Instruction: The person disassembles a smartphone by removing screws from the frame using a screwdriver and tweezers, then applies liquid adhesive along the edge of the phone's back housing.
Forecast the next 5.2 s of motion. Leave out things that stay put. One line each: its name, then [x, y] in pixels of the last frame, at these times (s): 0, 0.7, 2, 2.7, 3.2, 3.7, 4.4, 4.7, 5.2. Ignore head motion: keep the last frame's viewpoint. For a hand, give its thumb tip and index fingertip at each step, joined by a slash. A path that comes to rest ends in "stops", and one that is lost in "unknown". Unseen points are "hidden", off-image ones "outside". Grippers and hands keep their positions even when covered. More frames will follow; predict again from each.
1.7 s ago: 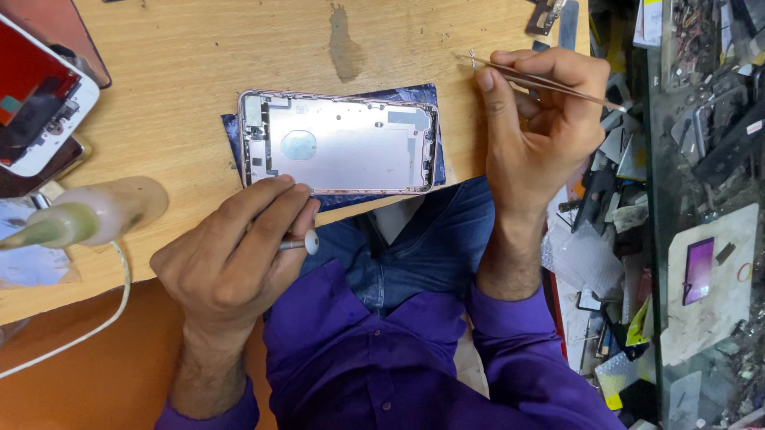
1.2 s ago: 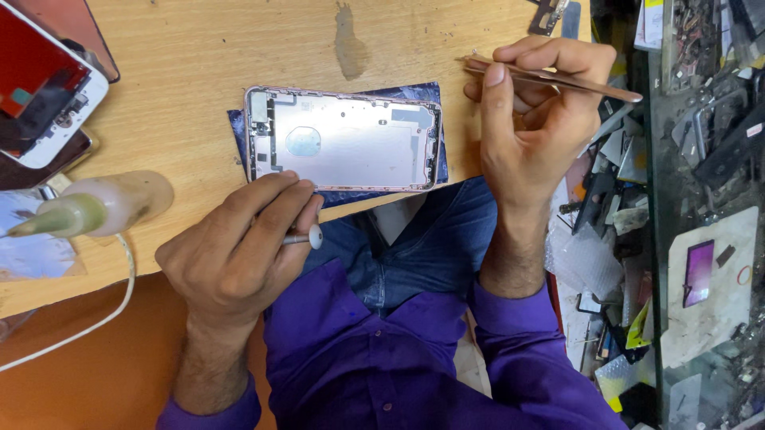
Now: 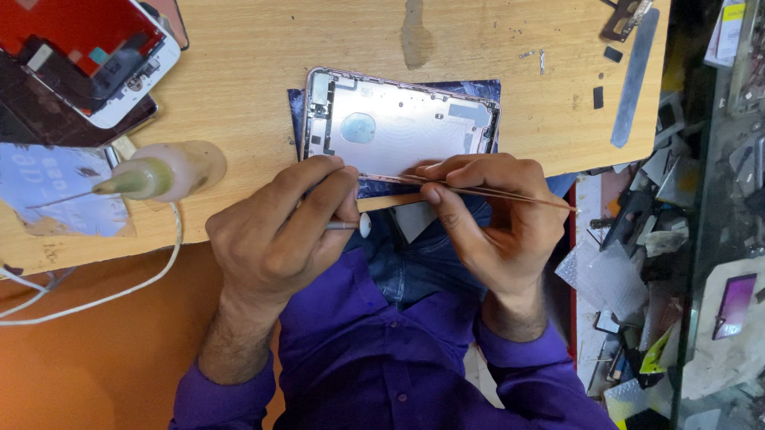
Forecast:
rose-gold phone back housing: [402, 128] [402, 128] [402, 128] [402, 128] [402, 128] [364, 179] [448, 115] [451, 118] [459, 113]
precision screwdriver with round cap: [338, 226] [337, 227] [321, 222] [458, 327] [512, 204] [457, 311] [608, 241] [568, 183] [512, 135]
metal tweezers: [490, 192] [672, 88] [662, 121] [630, 123] stops
tiny metal bracket: hidden [550, 45] [537, 29] stops
left hand: [349, 181]/[346, 175] [347, 181]/[350, 175] [351, 198]/[339, 165] [464, 319]/[457, 300] [393, 245]/[344, 210] [426, 318]/[352, 218] [406, 136]/[425, 124] [396, 187]/[434, 137] [364, 168]/[410, 123]
right hand: [432, 188]/[463, 172] [608, 59]/[654, 67] [674, 151]/[680, 136] [488, 346]/[460, 294] [484, 223]/[518, 187] [408, 288]/[430, 273] [617, 245]/[591, 203] [547, 200]/[600, 150] [467, 135]/[593, 143]

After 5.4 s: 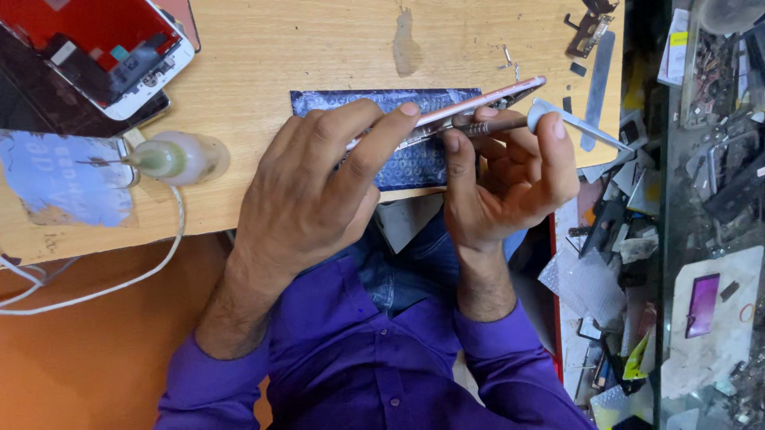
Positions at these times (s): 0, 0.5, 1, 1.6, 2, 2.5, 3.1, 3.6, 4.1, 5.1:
rose-gold phone back housing: [442, 117] [440, 116] [438, 117] [436, 117] [438, 115] [439, 115] [427, 114] [377, 107] [386, 112] [409, 109]
precision screwdriver with round cap: [485, 127] [481, 127] [469, 125] [459, 119] [469, 121] [469, 128] [626, 121] [585, 32] [539, 66] [437, 140]
left hand: [364, 159]/[401, 114] [363, 163]/[401, 112] [362, 163]/[405, 114] [359, 174]/[398, 106] [363, 177]/[397, 109] [378, 183]/[413, 130] [361, 152]/[376, 127] [319, 134]/[323, 115] [325, 143]/[332, 120] [330, 141]/[339, 121]
right hand: [452, 136]/[553, 126] [451, 135]/[547, 126] [446, 126]/[510, 118] [442, 113]/[478, 91] [476, 119]/[490, 94] [474, 142]/[496, 111] [622, 130]/[732, 133] [541, 47]/[599, 20] [506, 32]/[542, 18] [410, 143]/[509, 129]

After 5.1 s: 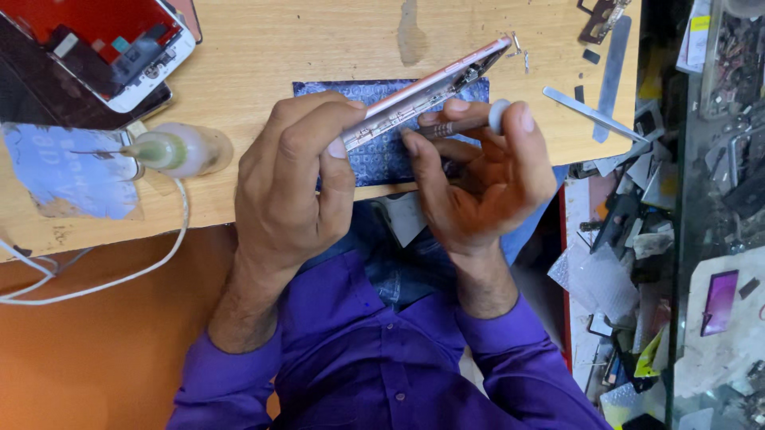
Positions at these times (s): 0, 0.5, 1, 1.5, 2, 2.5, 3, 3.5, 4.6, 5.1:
rose-gold phone back housing: [417, 98] [412, 96] [415, 99] [404, 107] [409, 104] [415, 98] [412, 103] [412, 104] [396, 104] [394, 103]
precision screwdriver with round cap: [447, 129] [433, 113] [402, 123] [370, 119] [396, 125] [409, 129] [518, 145] [599, 12] [395, 146] [391, 131]
left hand: [334, 131]/[344, 109] [334, 142]/[339, 109] [333, 144]/[345, 110] [325, 145]/[336, 111] [327, 142]/[342, 107] [328, 140]/[343, 104] [326, 138]/[338, 106] [331, 132]/[335, 111] [304, 162]/[336, 94] [308, 162]/[339, 99]
right hand: [418, 134]/[525, 117] [398, 123]/[487, 108] [380, 135]/[415, 131] [370, 118]/[383, 105] [395, 122]/[422, 103] [405, 139]/[436, 118] [477, 134]/[626, 155] [538, 5]/outside [379, 159]/[455, 133] [371, 146]/[440, 123]

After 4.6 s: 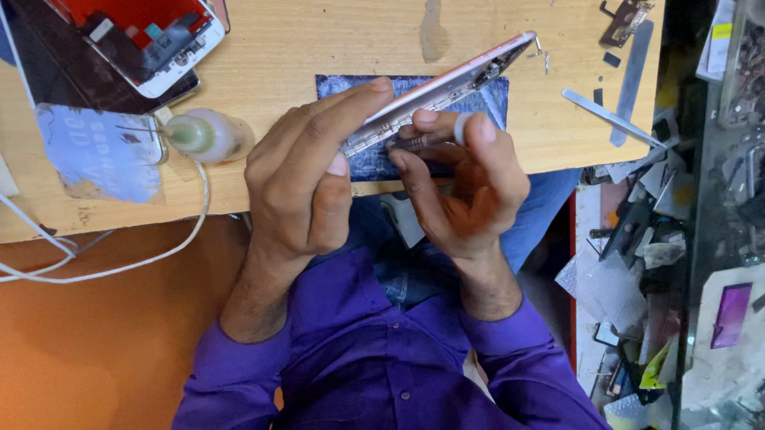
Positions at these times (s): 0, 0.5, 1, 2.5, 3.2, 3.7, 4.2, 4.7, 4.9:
precision screwdriver with round cap: [424, 140] [419, 126] [412, 126] [365, 138] [418, 138] [670, 53] [580, 4] [610, 8] [588, 106]
right hand: [404, 153]/[490, 127] [396, 141]/[473, 117] [393, 137]/[463, 110] [382, 142]/[380, 123] [396, 138]/[431, 130] [628, 46]/[734, 21] [552, 11]/outside outside [530, 122]/[707, 122]

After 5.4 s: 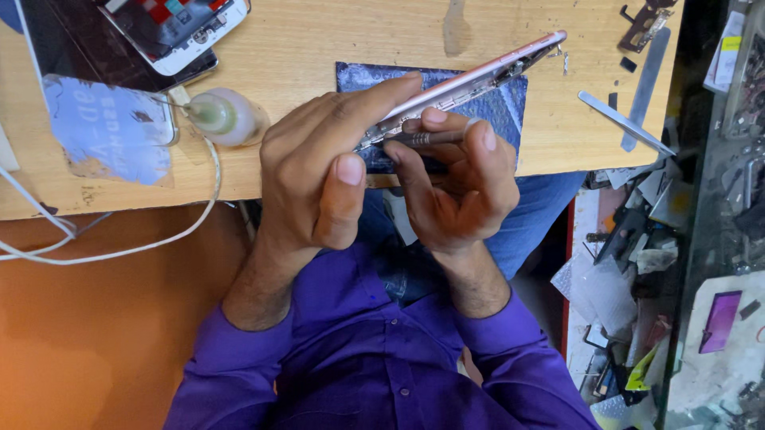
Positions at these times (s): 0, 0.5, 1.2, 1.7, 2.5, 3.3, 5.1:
rose-gold phone back housing: [459, 92] [459, 95] [482, 93] [476, 94] [454, 98] [447, 98] [472, 84]
precision screwdriver with round cap: [430, 139] [405, 146] [398, 134] [386, 142] [412, 141] [441, 156] [731, 57]
left hand: [354, 150]/[401, 78] [350, 151]/[403, 82] [354, 155]/[403, 87] [344, 155]/[399, 77] [341, 159]/[394, 70] [330, 155]/[392, 65] [403, 119]/[403, 62]
right hand: [396, 148]/[487, 141] [387, 148]/[421, 140] [361, 156]/[403, 139] [364, 152]/[382, 146] [394, 148]/[429, 137] [426, 156]/[534, 151] [714, 82]/outside

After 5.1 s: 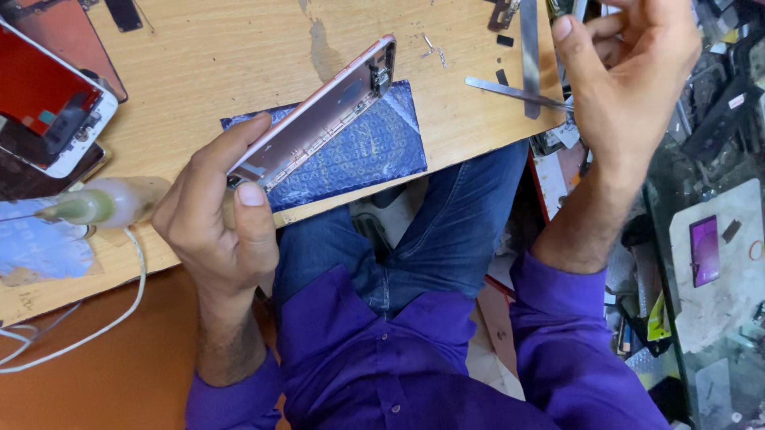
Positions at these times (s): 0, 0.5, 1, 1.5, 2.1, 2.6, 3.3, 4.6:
rose-gold phone back housing: [316, 121] [315, 127] [310, 121] [310, 134] [319, 138] [319, 136] [319, 130] [313, 133]
metal tweezers: [519, 93] [519, 93] [519, 93] [627, 115] [421, 189] [423, 190] [464, 205] [385, 216]
tiny metal bracket: hidden hidden hidden hidden hidden hidden [377, 160] [395, 98]
left hand: [255, 172]/[252, 121] [258, 167]/[251, 132] [253, 159]/[248, 126] [243, 157]/[251, 136] [248, 150]/[257, 134] [253, 152]/[257, 134] [246, 144]/[257, 129] [255, 151]/[260, 133]

